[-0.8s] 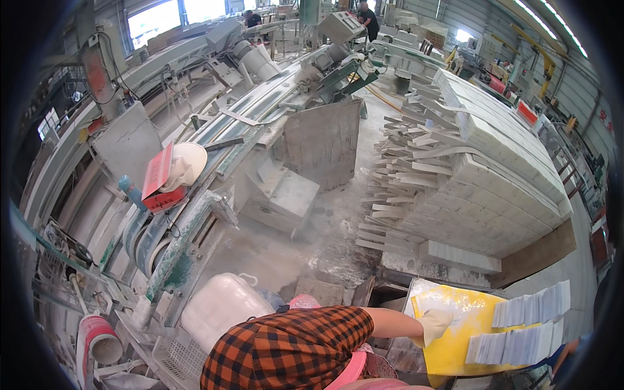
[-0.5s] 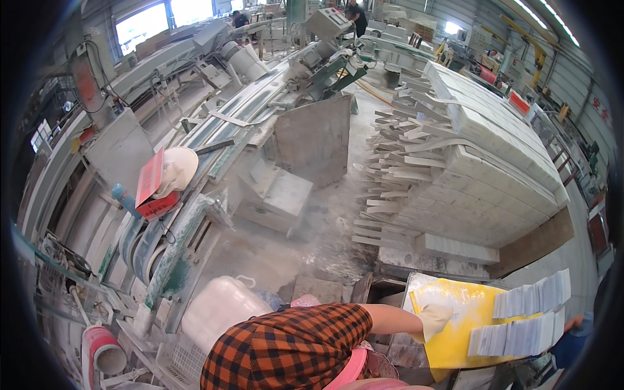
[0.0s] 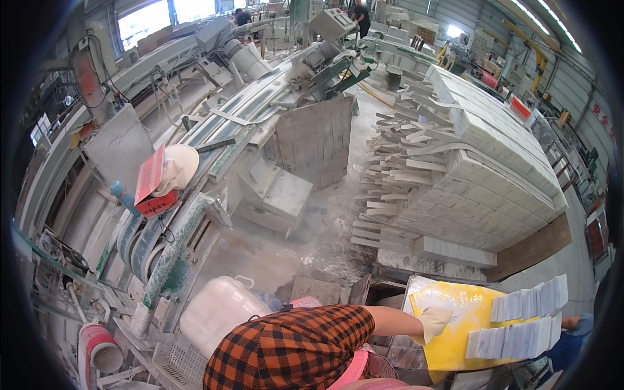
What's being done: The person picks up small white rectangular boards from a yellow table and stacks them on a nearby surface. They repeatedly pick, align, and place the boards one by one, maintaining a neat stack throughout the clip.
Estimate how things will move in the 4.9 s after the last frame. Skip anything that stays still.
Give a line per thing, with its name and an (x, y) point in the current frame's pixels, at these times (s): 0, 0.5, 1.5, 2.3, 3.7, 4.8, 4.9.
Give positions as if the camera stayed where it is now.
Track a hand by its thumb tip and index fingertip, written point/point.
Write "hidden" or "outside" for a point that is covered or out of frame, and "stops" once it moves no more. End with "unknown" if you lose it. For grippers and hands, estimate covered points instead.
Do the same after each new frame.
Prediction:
left hand: (436, 326)/(441, 322) (429, 321)/(435, 318) (436, 314)/(436, 302) (439, 310)/(439, 301) (438, 310)/(439, 300) (439, 300)/(441, 292) (440, 299)/(441, 291)

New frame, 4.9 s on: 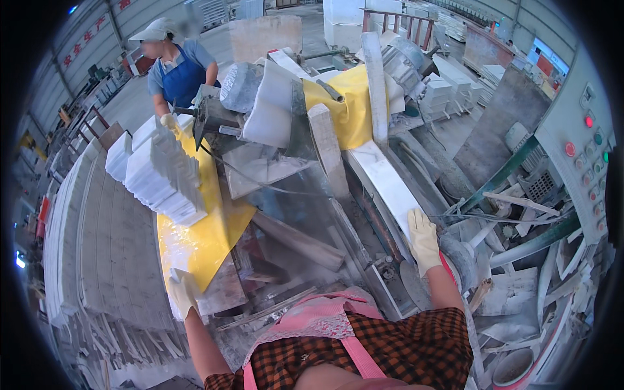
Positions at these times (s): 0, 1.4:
small white rectangular board: (415, 229) (216, 253)
left hand: (181, 277)/(177, 277) (194, 270)/(185, 266)
right hand: (410, 235)/(412, 212) (237, 244)/(234, 231)

